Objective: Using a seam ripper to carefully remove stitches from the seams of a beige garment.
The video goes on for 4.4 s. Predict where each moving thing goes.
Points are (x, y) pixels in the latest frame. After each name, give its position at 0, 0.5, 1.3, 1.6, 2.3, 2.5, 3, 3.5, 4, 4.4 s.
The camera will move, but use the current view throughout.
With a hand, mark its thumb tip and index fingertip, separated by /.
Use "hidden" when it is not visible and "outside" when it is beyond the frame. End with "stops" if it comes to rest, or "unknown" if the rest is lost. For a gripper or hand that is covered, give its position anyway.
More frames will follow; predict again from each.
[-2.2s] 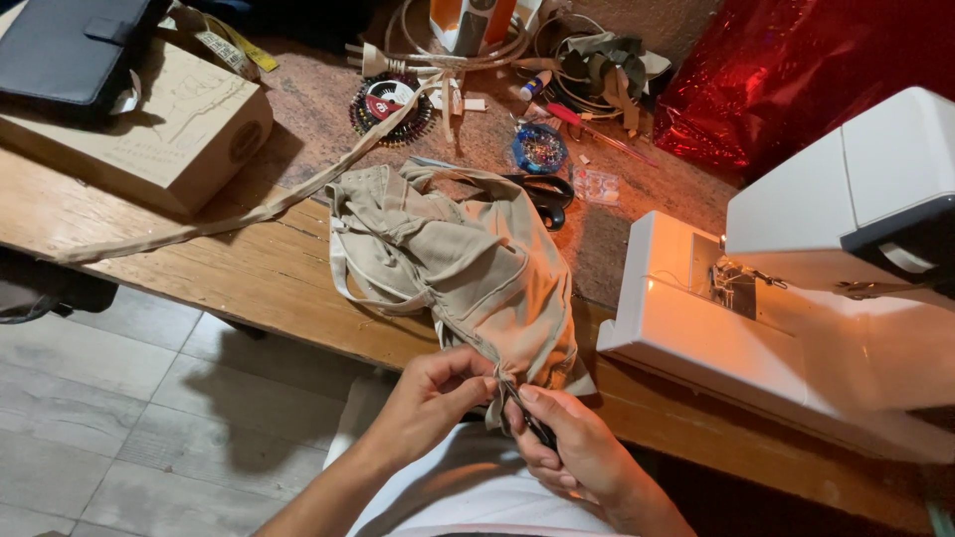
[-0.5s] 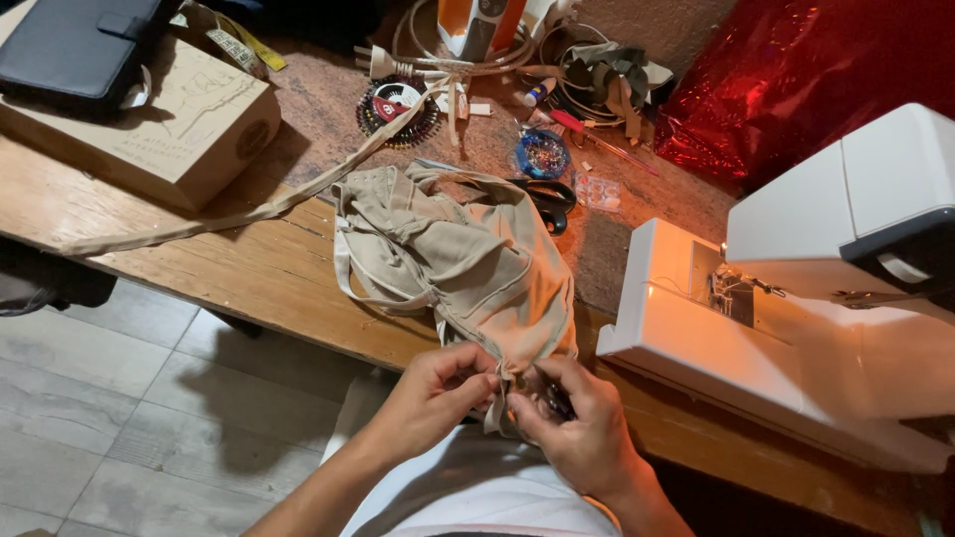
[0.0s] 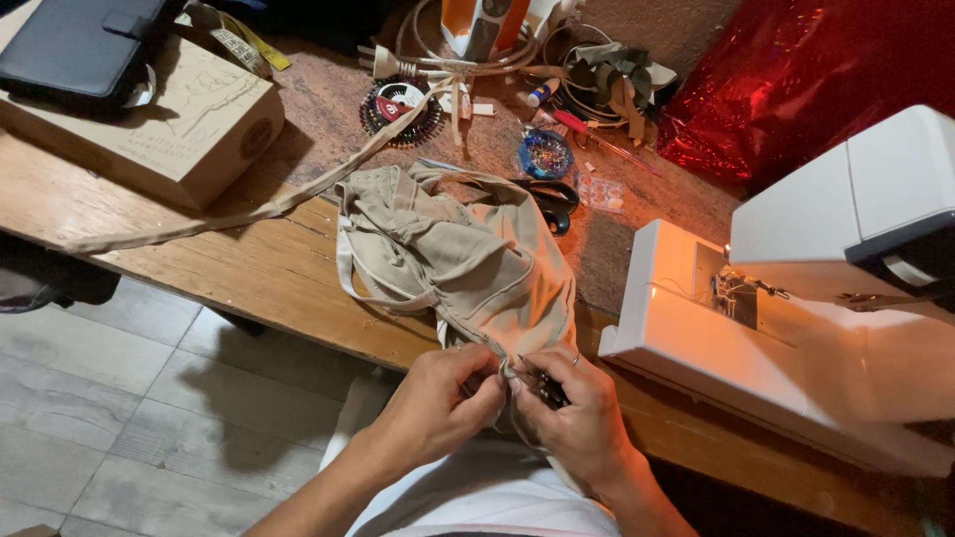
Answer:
black-handled seam ripper snips: (549, 389) (549, 377) (579, 420) (552, 436) (557, 445) (556, 445) (551, 437) (552, 437) (553, 432) (559, 393)
left hand: (494, 380)/(478, 396) (501, 374)/(491, 396) (516, 388)/(507, 405) (512, 383)/(506, 405) (514, 385)/(507, 406) (514, 384)/(509, 404) (513, 384)/(509, 405) (512, 384)/(512, 404) (511, 383)/(507, 403) (510, 379)/(508, 396)
right hand: (517, 383)/(520, 366) (527, 374)/(530, 357) (575, 384)/(549, 403) (547, 400)/(523, 440) (537, 398)/(529, 433) (535, 396)/(525, 430) (531, 392)/(526, 426) (531, 391)/(525, 426) (537, 385)/(529, 423) (527, 385)/(527, 370)

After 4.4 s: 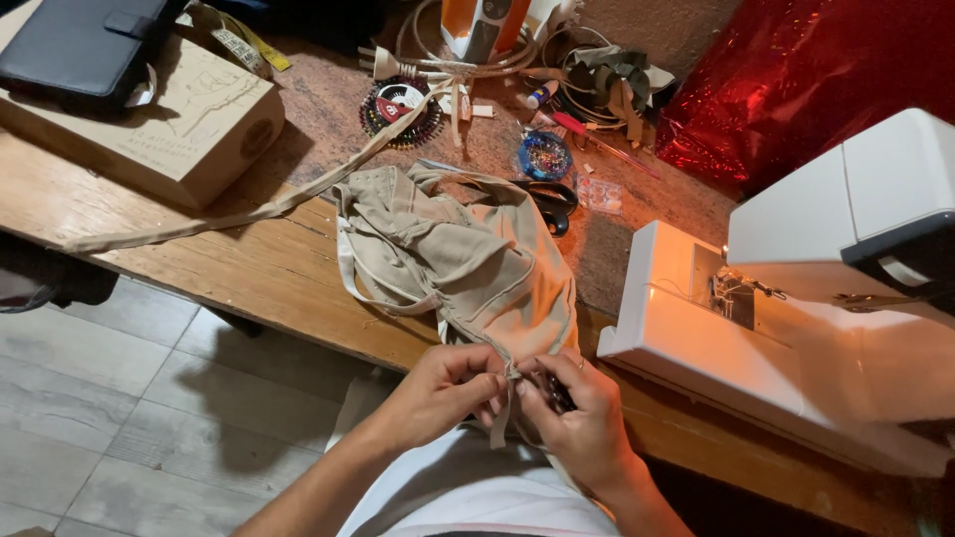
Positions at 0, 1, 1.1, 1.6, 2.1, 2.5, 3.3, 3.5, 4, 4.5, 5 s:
black-handled seam ripper snips: (557, 392) (543, 385) (542, 383) (556, 379) (562, 373) (570, 427) (549, 400) (548, 400) (547, 395) (547, 394) (556, 402)
left hand: (507, 379)/(505, 396) (504, 379)/(500, 401) (508, 379)/(501, 401) (503, 381)/(500, 405) (518, 382)/(522, 403) (529, 379)/(527, 404) (536, 378)/(533, 403) (537, 380)/(531, 405) (538, 380)/(526, 408) (536, 380)/(520, 408) (535, 380)/(533, 405)
right hand: (525, 385)/(524, 370) (524, 375)/(524, 367) (516, 378)/(518, 368) (522, 377)/(530, 375) (527, 385)/(547, 376) (569, 401)/(540, 427) (545, 410)/(545, 435) (546, 409)/(548, 436) (544, 405)/(555, 436) (541, 404)/(560, 437) (548, 410)/(565, 441)

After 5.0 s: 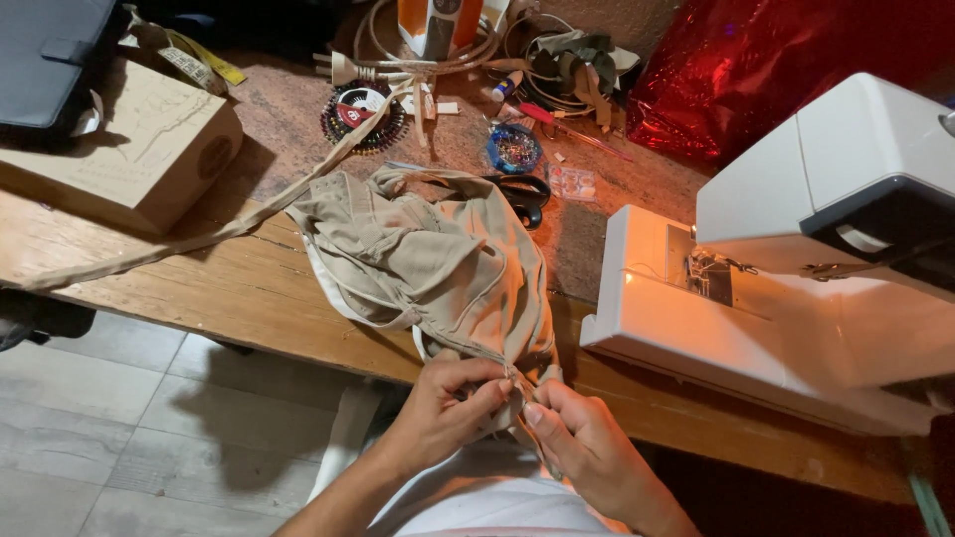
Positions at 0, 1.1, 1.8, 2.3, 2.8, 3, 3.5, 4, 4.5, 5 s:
black-handled seam ripper snips: (536, 398) (559, 367) (572, 399) (550, 407) stops
right hand: (528, 407)/(548, 436) (525, 370)/(537, 363) (549, 390)/(537, 402) (527, 403)/(538, 421) (521, 401)/(534, 420) (521, 399)/(533, 419) (521, 396)/(538, 413) (521, 395)/(540, 414) (525, 402)/(534, 421) (521, 403)/(534, 420)

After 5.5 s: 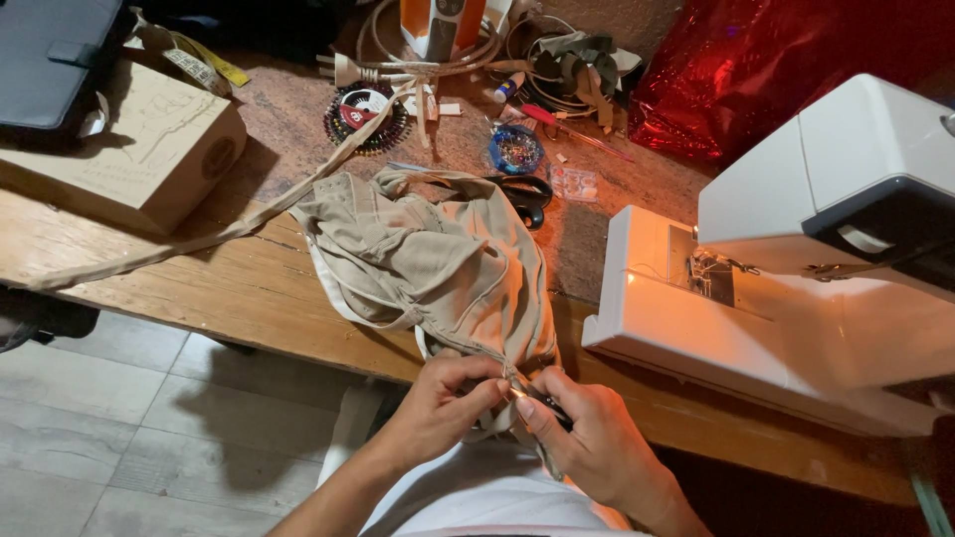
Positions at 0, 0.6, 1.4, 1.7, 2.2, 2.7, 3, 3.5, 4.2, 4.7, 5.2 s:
black-handled seam ripper snips: (549, 406) (548, 404) (547, 405) (546, 404) (549, 405) (548, 403) (549, 404) (558, 362) (533, 366) (538, 373) (607, 408)
left hand: (508, 379)/(502, 405) (509, 379)/(510, 401) (509, 378)/(509, 403) (509, 378)/(510, 403) (510, 379)/(512, 401) (506, 378)/(515, 396) (505, 379)/(506, 402) (480, 389)/(471, 415) (482, 394)/(473, 422) (472, 390)/(480, 410) (465, 378)/(466, 388)
right hand: (521, 401)/(535, 420) (522, 401)/(534, 419) (522, 400)/(536, 417) (520, 400)/(535, 417) (518, 393)/(544, 416) (518, 389)/(541, 414) (522, 398)/(531, 412) (521, 365)/(529, 368) (498, 380)/(515, 378) (514, 373)/(523, 343) (558, 415)/(560, 421)

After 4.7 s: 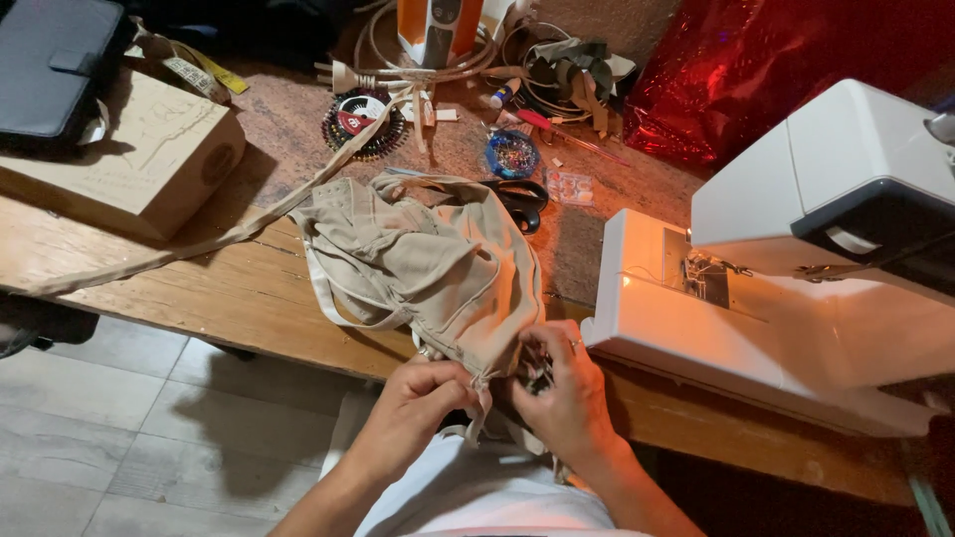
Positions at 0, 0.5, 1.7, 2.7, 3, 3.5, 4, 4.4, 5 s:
black-handled seam ripper snips: (539, 376) (607, 410) (575, 400) (571, 393) (591, 394) (551, 448) (556, 444) stops
left hand: (473, 393)/(481, 413) (467, 381)/(468, 391) (491, 389)/(484, 417) (487, 390)/(481, 409) (486, 389)/(489, 407) (495, 391)/(496, 412) (495, 393)/(496, 415) (498, 394)/(501, 418) (500, 394)/(503, 419)
right hand: (515, 376)/(524, 346) (559, 417)/(561, 423) (535, 380)/(537, 375) (531, 379)/(541, 377) (548, 391)/(552, 385) (523, 401)/(517, 437) (519, 400)/(521, 434) stops

